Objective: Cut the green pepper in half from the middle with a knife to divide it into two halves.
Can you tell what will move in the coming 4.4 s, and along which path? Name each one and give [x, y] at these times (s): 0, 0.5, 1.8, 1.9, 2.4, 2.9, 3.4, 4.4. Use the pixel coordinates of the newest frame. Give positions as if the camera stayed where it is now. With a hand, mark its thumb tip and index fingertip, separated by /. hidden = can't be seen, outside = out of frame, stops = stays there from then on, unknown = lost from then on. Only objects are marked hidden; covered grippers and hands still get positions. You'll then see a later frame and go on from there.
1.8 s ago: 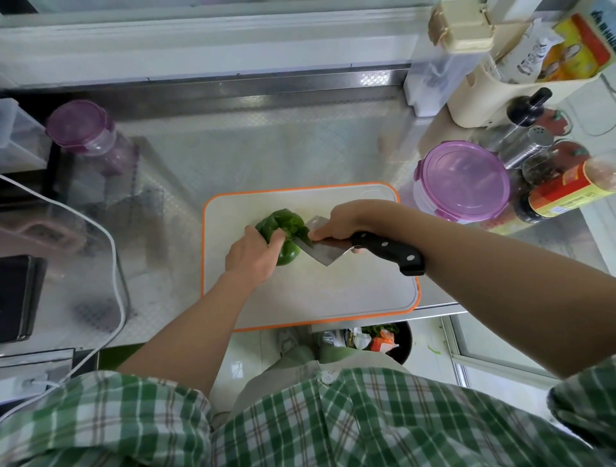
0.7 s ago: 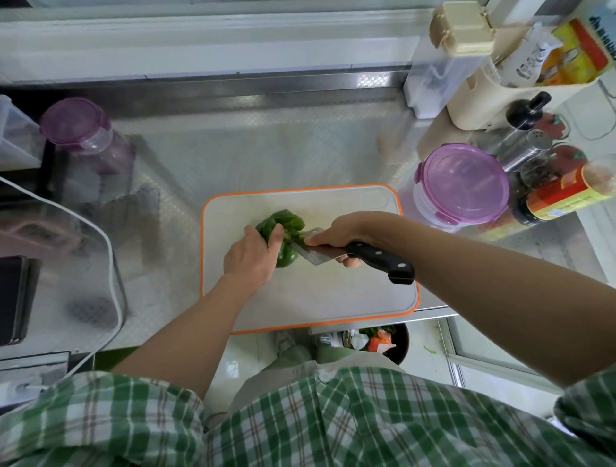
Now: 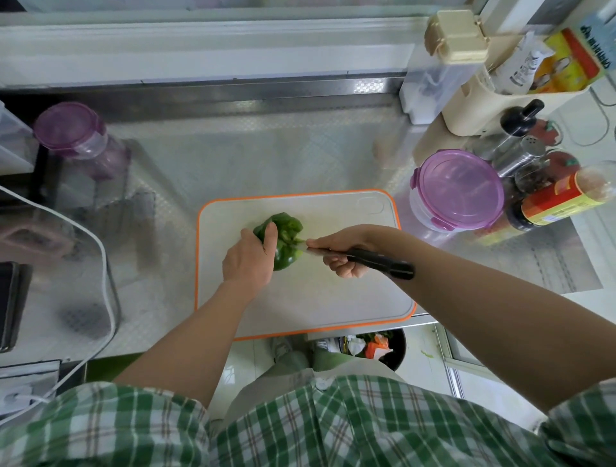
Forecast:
cleaver with black handle: [342, 253] [351, 263] [345, 260] [341, 259] [341, 262] [303, 233] [293, 233] [285, 220]
green bell pepper: [280, 241] [282, 239] [277, 236] [276, 237] [287, 234] [269, 237] [265, 240] [263, 231]
left hand: [270, 223]/[252, 242] [268, 223]/[251, 242] [280, 219]/[249, 229] [280, 221]/[248, 232] [295, 222]/[269, 233] [258, 222]/[243, 232] [253, 231]/[248, 232] [245, 219]/[240, 230]
right hand: [304, 241]/[333, 255] [309, 239]/[335, 255] [313, 237]/[324, 230] [311, 236]/[319, 226] [331, 233]/[330, 221] [311, 230]/[314, 220] [318, 238]/[308, 226] [308, 232]/[301, 221]

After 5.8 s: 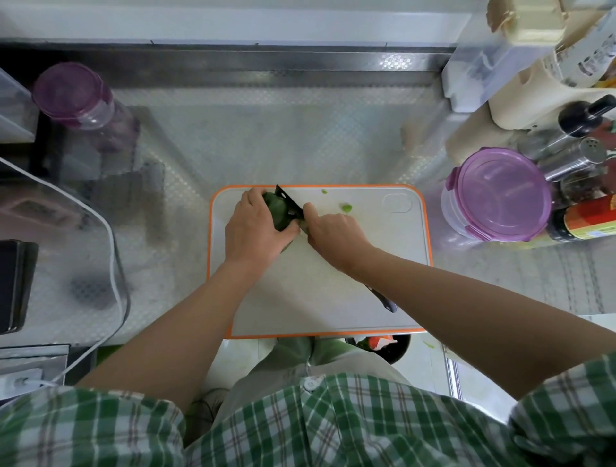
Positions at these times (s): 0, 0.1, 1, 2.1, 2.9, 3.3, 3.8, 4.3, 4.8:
cleaver with black handle: [296, 210] [295, 211] [315, 239] [322, 235] [332, 236] [328, 242] [383, 235] [363, 239] [356, 239]
green bell pepper: [273, 214] [275, 216] [267, 220] [265, 219] [271, 217] [278, 214] [252, 221] stops
pepper stem scrap: hidden hidden hidden hidden [301, 206] [306, 207] [311, 207] [316, 208] [320, 210]
left hand: [297, 219]/[264, 192] [299, 223]/[264, 193] [288, 228]/[260, 195] [283, 230]/[255, 193] [296, 231]/[262, 192] [304, 219]/[281, 196] [302, 195]/[308, 184] [308, 201]/[310, 194] [310, 203]/[311, 192]
right hand: [314, 224]/[311, 212] [311, 227]/[310, 217] [311, 218]/[317, 215] [321, 213]/[324, 206] [328, 209]/[335, 206] [325, 218]/[327, 213] [378, 212]/[386, 212] [353, 217]/[368, 218] [340, 216]/[357, 214]

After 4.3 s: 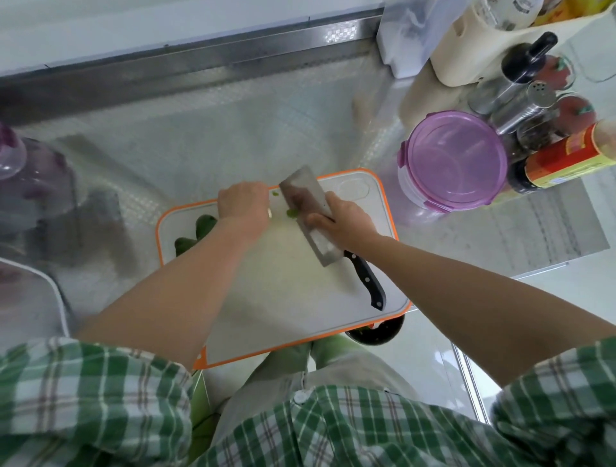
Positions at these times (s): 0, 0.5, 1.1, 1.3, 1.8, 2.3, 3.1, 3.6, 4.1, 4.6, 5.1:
cleaver with black handle: [325, 235] [317, 237] [325, 244] [329, 246] [333, 247] [330, 256] [348, 290] [390, 314] [492, 390] [423, 339] [290, 259]
green bell pepper: [198, 240] [198, 240] [198, 240] [198, 240] [198, 240] [198, 240] [198, 240] [198, 240] [198, 240] [198, 240] [215, 236]
pepper stem scrap: [269, 213] [275, 214] [280, 221] [285, 226] [287, 223] [298, 234] [321, 257] [337, 273] hidden hidden hidden
left hand: [259, 208]/[261, 199] [262, 209]/[261, 196] [270, 217]/[269, 204] [272, 215]/[275, 213] [277, 219]/[279, 217] [295, 234]/[287, 226] [277, 259]/[278, 256] [345, 277]/[347, 282] [436, 357]/[430, 356] [373, 304]/[370, 328] [235, 253]/[181, 233]
right hand: [310, 215]/[326, 212] [296, 217]/[314, 210] [308, 224]/[328, 219] [312, 225]/[330, 219] [317, 228]/[333, 223] [314, 237]/[331, 234] [341, 265]/[359, 270] [390, 291]/[399, 285] [499, 363]/[508, 371] [417, 329]/[427, 299] [286, 245]/[297, 245]

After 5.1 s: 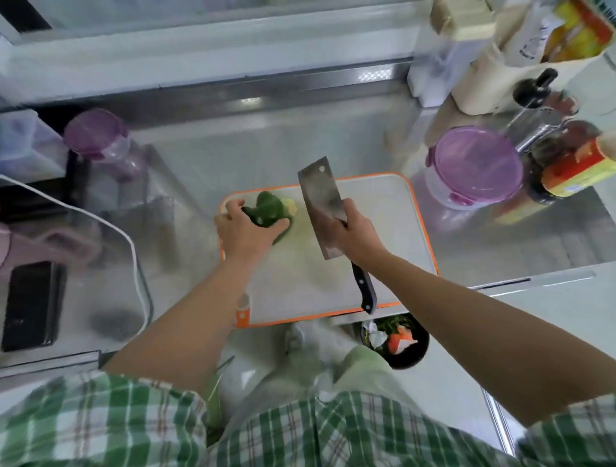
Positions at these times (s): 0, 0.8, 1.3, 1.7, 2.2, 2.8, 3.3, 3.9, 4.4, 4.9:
cleaver with black handle: [333, 229] [351, 238] [334, 208] [331, 227] [323, 226] [321, 230] [319, 232] [322, 235] [319, 237] [314, 237]
green bell pepper: [268, 214] [307, 222] [300, 224] stops
left hand: [287, 221]/[244, 203] [305, 238]/[304, 200] [297, 219]/[282, 219] [297, 220]/[283, 219] [301, 221]/[285, 220] [300, 220]/[285, 219] [299, 219]/[283, 218] [298, 219]/[285, 217] [300, 217]/[287, 220] [285, 227]/[283, 222]
right hand: [330, 217]/[339, 218] [348, 225]/[352, 219] [335, 193]/[339, 190] [326, 212]/[327, 208] [322, 217]/[320, 204] [322, 223]/[320, 207] [318, 236]/[325, 225] [333, 250]/[330, 254] [328, 254]/[325, 258] [321, 251]/[322, 255]

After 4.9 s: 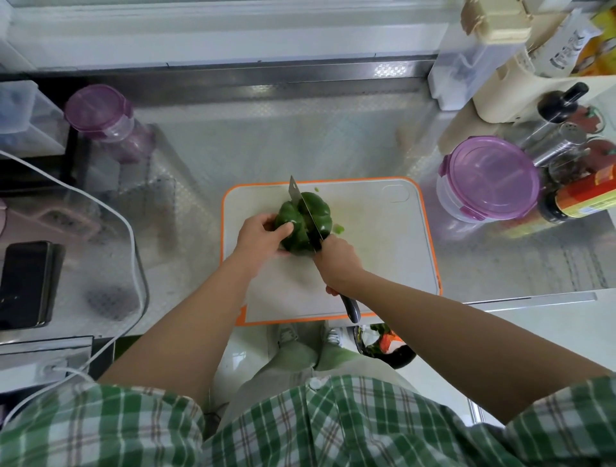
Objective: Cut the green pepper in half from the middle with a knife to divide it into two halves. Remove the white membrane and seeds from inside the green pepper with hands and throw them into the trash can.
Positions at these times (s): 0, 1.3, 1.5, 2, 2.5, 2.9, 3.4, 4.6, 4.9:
cleaver with black handle: [318, 239] [315, 205] [316, 217] [304, 216] [299, 217] [300, 223] [293, 226] [392, 206] [401, 190]
green bell pepper: [303, 223] [289, 218] [285, 219] [287, 220] [286, 220] [283, 217] [265, 226] [250, 227] [250, 227]
green pepper piece: hidden [346, 203] [346, 203] [346, 203] [346, 203] [346, 203] [346, 203] [359, 210] [365, 201]
left hand: [289, 227]/[287, 221] [304, 225]/[278, 214] [293, 218]/[283, 209] [289, 220]/[288, 214] [286, 220]/[284, 213] [285, 220]/[285, 217] [255, 217]/[264, 222] [337, 198]/[339, 186] [345, 211]/[343, 201]
right hand: [324, 254]/[324, 258] [325, 212]/[336, 225] [320, 219]/[333, 232] [323, 230]/[318, 238] [318, 233]/[312, 242] [318, 243]/[313, 249] [305, 238]/[304, 239] [394, 219]/[388, 219] [398, 201]/[393, 193]

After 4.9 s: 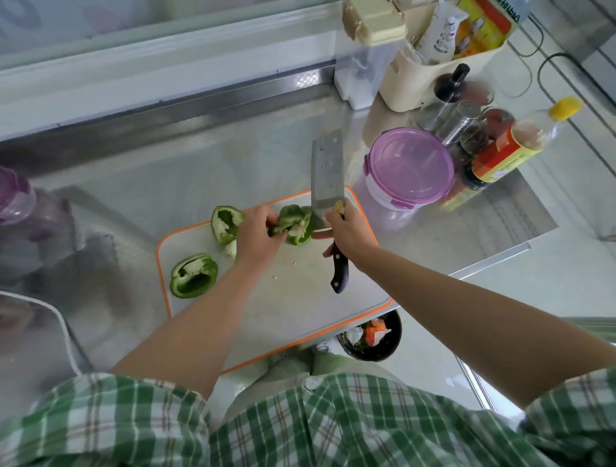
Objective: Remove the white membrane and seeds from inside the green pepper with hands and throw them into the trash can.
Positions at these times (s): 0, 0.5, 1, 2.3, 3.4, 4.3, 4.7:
cleaver with black handle: [330, 200] [322, 212] [318, 235] [307, 246] [300, 231] [340, 239] [340, 246]
green pepper piece: [294, 224] [297, 239] [299, 249] [292, 247] [271, 255] [265, 291] [254, 287]
left hand: [284, 233]/[278, 224] [301, 241]/[282, 236] [295, 243]/[288, 237] [289, 247]/[281, 242] [261, 240]/[265, 242] [255, 274]/[246, 262] [244, 272]/[231, 264]
right hand: [330, 212]/[324, 205] [327, 226]/[320, 222] [329, 239]/[331, 248] [324, 256]/[318, 266] [308, 240]/[320, 247] [334, 246]/[339, 236] [275, 223]/[295, 200]

